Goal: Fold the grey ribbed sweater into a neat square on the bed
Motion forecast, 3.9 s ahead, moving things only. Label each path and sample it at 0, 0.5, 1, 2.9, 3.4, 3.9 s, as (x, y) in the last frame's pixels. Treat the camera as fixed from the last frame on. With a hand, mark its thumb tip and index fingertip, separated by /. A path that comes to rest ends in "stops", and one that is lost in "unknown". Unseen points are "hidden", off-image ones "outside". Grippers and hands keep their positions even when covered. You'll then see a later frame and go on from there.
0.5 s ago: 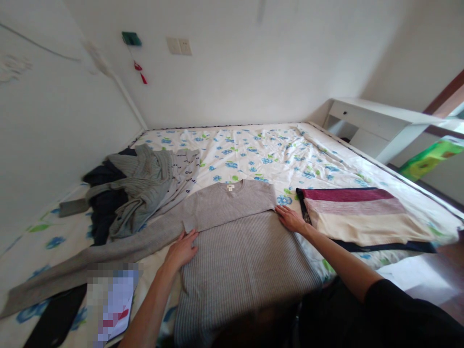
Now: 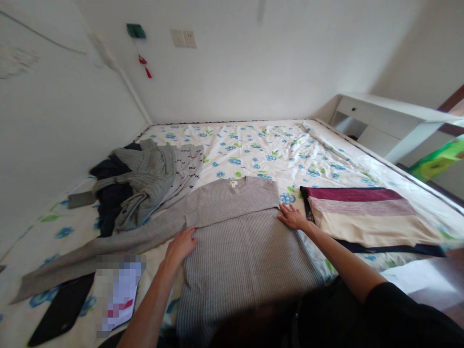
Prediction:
left hand: (192, 240)/(197, 230) (192, 233)/(196, 230) (208, 185)/(203, 184) (21, 280)/(2, 298) unknown

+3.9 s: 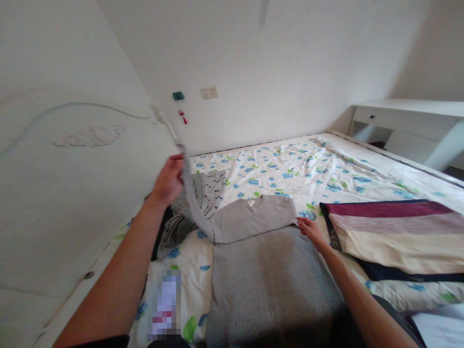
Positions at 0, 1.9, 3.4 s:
grey ribbed sweater: (261, 261) (261, 261) (267, 269)
left hand: (194, 163)/(203, 162) (220, 268)/(211, 270) (222, 338)/(204, 347)
right hand: (297, 223)/(295, 220) (308, 243)/(311, 241) (326, 277)/(338, 278)

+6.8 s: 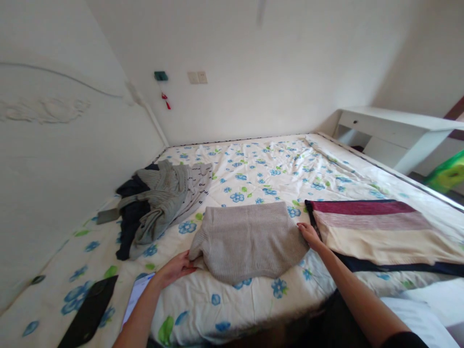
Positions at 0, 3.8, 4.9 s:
grey ribbed sweater: (249, 240) (249, 261) (249, 259)
left hand: (195, 265)/(197, 253) (200, 269)/(194, 265) (206, 268)/(200, 267)
right hand: (294, 227)/(294, 227) (298, 245)/(301, 238) (294, 241)/(299, 235)

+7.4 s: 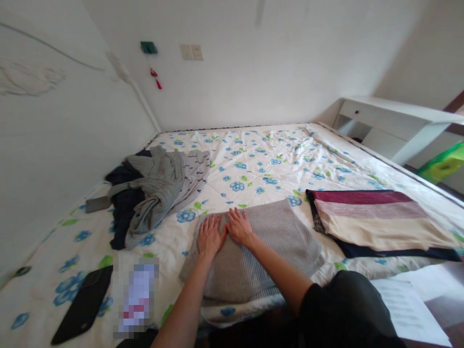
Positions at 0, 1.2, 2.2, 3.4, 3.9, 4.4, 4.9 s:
left hand: (224, 227)/(219, 216) (260, 224)/(259, 211) (221, 222)/(217, 211) (204, 237)/(201, 226) (199, 265)/(196, 249) unknown
right hand: (227, 223)/(228, 213) (280, 208)/(283, 200) (243, 212)/(245, 202) (292, 219)/(297, 211) (314, 248)/(310, 237) (312, 240)/(315, 243) (314, 247)/(310, 242)

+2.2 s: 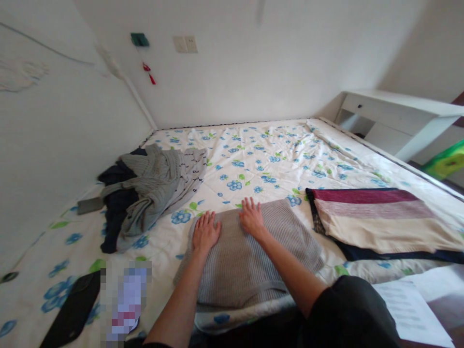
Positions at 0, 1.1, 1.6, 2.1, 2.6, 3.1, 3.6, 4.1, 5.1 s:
grey ribbed sweater: (246, 251) (246, 251) (251, 253) (250, 250) (250, 259) (250, 260) (250, 260) (249, 258) (252, 254)
left hand: (217, 223)/(213, 212) (199, 240)/(196, 228) (193, 270)/(191, 253) unknown
right hand: (240, 213)/(242, 202) (291, 220)/(296, 211) (314, 250)/(310, 239) (312, 242)/(314, 245) (313, 250)/(309, 245) (293, 288)/(287, 287) (289, 297)/(284, 289) (288, 297)/(282, 289) (285, 277)/(285, 283)

